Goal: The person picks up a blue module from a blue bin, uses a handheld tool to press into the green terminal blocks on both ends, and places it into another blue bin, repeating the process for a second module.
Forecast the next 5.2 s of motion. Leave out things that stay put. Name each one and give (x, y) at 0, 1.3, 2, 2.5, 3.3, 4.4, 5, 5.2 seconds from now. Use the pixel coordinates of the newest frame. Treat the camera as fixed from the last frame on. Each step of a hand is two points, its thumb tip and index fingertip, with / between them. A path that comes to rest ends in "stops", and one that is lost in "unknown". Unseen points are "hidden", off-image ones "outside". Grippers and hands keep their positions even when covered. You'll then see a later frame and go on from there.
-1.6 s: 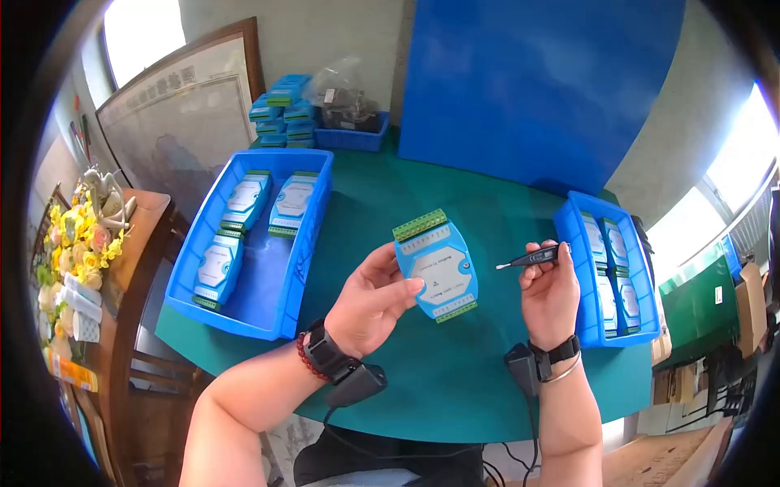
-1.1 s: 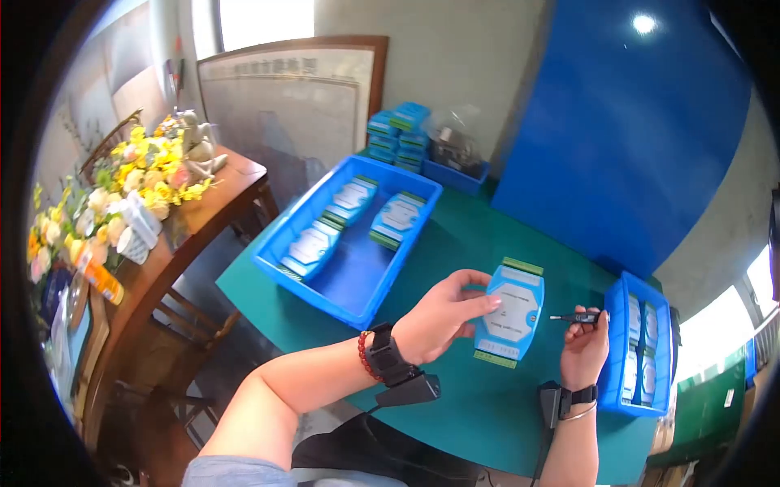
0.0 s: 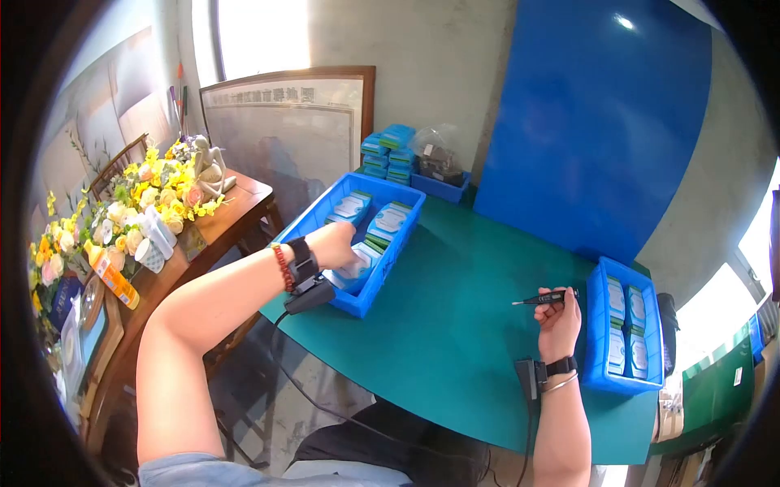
blue module with green terminals: (615, 349) (615, 349) (615, 349) (615, 348) (614, 347) (485, 279) (477, 270) (477, 271)
black pen-style screwdriver: (544, 298) (529, 308) (537, 306) (609, 287) (626, 328) (544, 280) (537, 287) (540, 291)
left hand: (353, 264)/(350, 244) (328, 410)/(330, 416) (340, 380)/(340, 386) (299, 357)/(299, 363) (474, 229)/(480, 242) (468, 246)/(501, 258) (449, 245)/(490, 258) (449, 245)/(491, 259)
right hand: (573, 290)/(559, 291) (544, 296)/(532, 300) (549, 296)/(537, 300) (627, 268)/(616, 272) (609, 339)/(618, 349) (544, 266)/(536, 265) (553, 278)/(552, 274) (552, 288)/(555, 280)

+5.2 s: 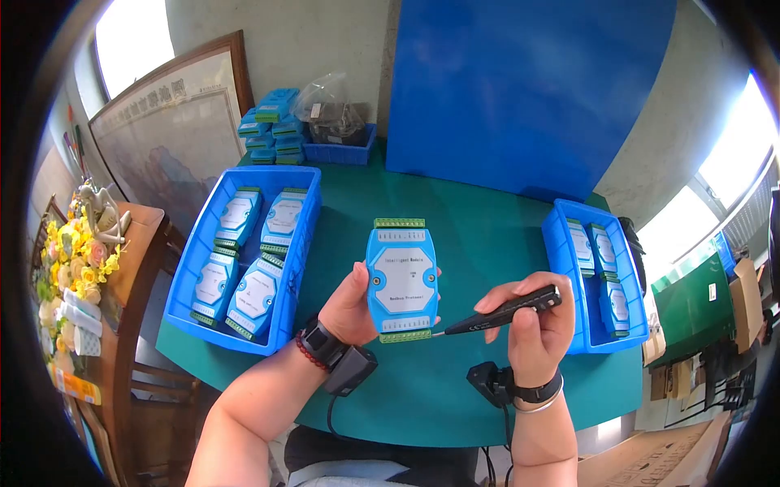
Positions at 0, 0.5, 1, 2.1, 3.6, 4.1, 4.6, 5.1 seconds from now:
black pen-style screwdriver: (503, 313) (490, 320) (488, 309) (477, 353) (476, 356) (487, 347) (473, 346) (494, 339)
left hand: (353, 260)/(420, 248) (358, 261)/(421, 250) (363, 261)/(419, 252) (367, 260)/(425, 259) (377, 259)/(427, 266) (369, 257)/(421, 256) (365, 259)/(420, 254) (363, 263)/(420, 249)
right hand: (522, 312)/(521, 287) (474, 331)/(495, 300) (479, 313)/(493, 293) (463, 368)/(474, 341) (460, 375)/(470, 351) (471, 365)/(484, 339) (454, 364)/(467, 341) (489, 349)/(502, 324)

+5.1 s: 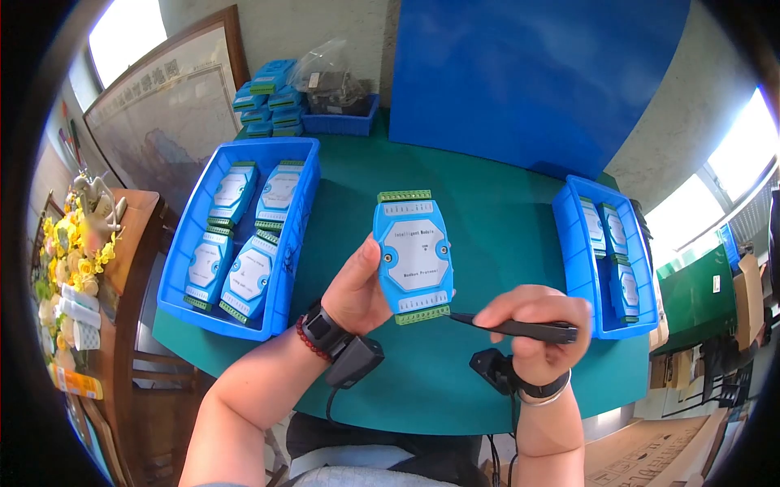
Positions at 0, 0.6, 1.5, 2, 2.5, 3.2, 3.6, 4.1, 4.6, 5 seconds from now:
blue module with green terminals: (413, 257) (410, 254) (415, 257) (427, 272) (425, 268) (430, 275) (428, 273) (425, 266) (419, 261) (426, 271)
black pen-style screwdriver: (514, 326) (497, 306) (491, 328) (488, 326) (503, 349) (483, 309) (496, 337) (483, 316) (501, 330) (480, 345)
left hand: (365, 238)/(427, 223) (360, 238)/(420, 219) (365, 234)/(425, 228) (389, 243)/(439, 244) (383, 240)/(436, 242) (391, 243)/(442, 248) (387, 240)/(440, 247) (379, 237)/(433, 240) (378, 239)/(426, 226) (390, 250)/(433, 235)
right hand: (508, 337)/(523, 309) (466, 328)/(488, 286) (468, 345)/(475, 317) (459, 346)/(461, 323) (470, 366)/(484, 345) (462, 325)/(465, 303) (473, 356)/(479, 334) (453, 337)/(464, 311) (489, 351)/(496, 321) (452, 368)/(456, 345)

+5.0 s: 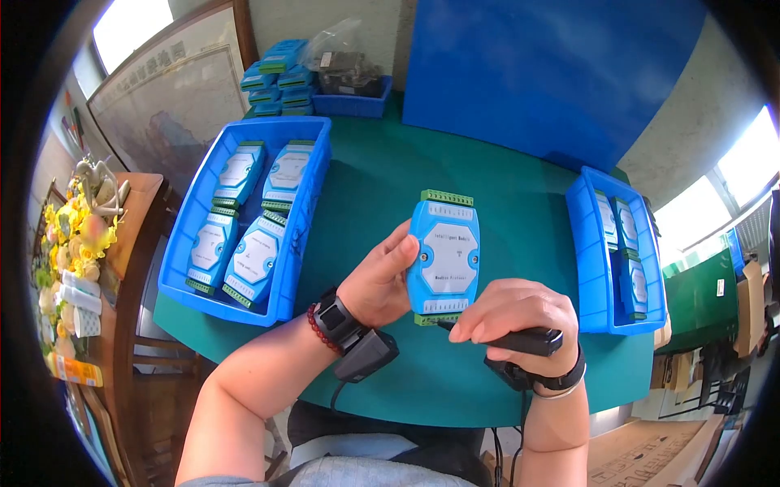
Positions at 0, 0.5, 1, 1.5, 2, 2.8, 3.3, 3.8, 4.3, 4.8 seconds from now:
blue module with green terminals: (444, 257) (440, 250) (436, 245) (433, 241) (425, 231) stops
black pen-style screwdriver: (503, 336) (501, 328) (507, 313) (501, 300) (557, 248) (539, 268) (524, 288) (532, 271) (516, 292) (533, 274)
left hand: (408, 233)/(450, 220) (404, 225)/(446, 218) (398, 224)/(439, 208) (396, 218)/(436, 209) (382, 206)/(436, 211) stops
right hand: (473, 360)/(479, 336) (465, 344)/(476, 323) (476, 330)/(494, 302) (463, 318)/(485, 285) (603, 250)/(574, 226) (565, 288)/(549, 252) (526, 308)/(526, 270) (560, 293)/(543, 254) (508, 305)/(515, 277) (557, 295)/(541, 258)

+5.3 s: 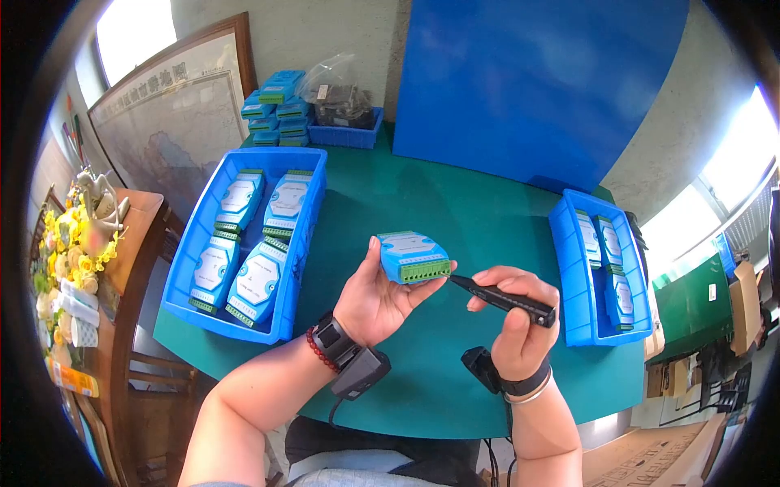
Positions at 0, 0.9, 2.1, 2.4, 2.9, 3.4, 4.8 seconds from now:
black pen-style screwdriver: (502, 300) (492, 305) (491, 305) (483, 313) (484, 306) (492, 306) (464, 322)
right hand: (511, 315)/(506, 283) (494, 319)/(493, 289) (492, 322)/(492, 289) (474, 328)/(483, 299) (491, 325)/(489, 289) (503, 328)/(495, 292) (456, 339)/(465, 307)

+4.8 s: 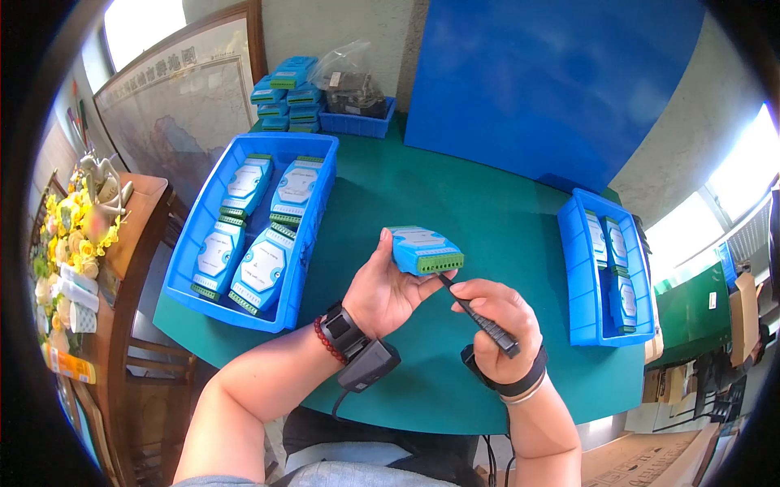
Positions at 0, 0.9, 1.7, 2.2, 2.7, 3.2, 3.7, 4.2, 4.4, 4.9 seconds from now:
blue module with green terminals: (425, 250) (426, 249) (424, 248) (404, 231) (471, 249) (423, 259) (412, 248) (417, 255) (418, 256) (421, 263)
black pen-style screwdriver: (478, 315) (475, 318) (475, 316) (529, 260) (519, 269) (518, 253) (511, 300) (502, 305) (495, 307) (492, 305)
left hand: (383, 227)/(431, 233) (383, 228)/(433, 234) (381, 227)/(430, 232) (392, 227)/(405, 212) (407, 249)/(444, 216) (385, 226)/(439, 237) (362, 215)/(423, 223) (370, 220)/(426, 227) (371, 221)/(427, 228) (381, 229)/(433, 235)
right hand: (470, 333)/(479, 301) (464, 338)/(472, 305) (457, 332)/(472, 303) (555, 243)/(532, 244) (513, 246)/(504, 256) (527, 243)/(519, 237) (532, 301)/(520, 276) (514, 317)/(511, 286) (502, 319)/(500, 287) (472, 317)/(475, 298)

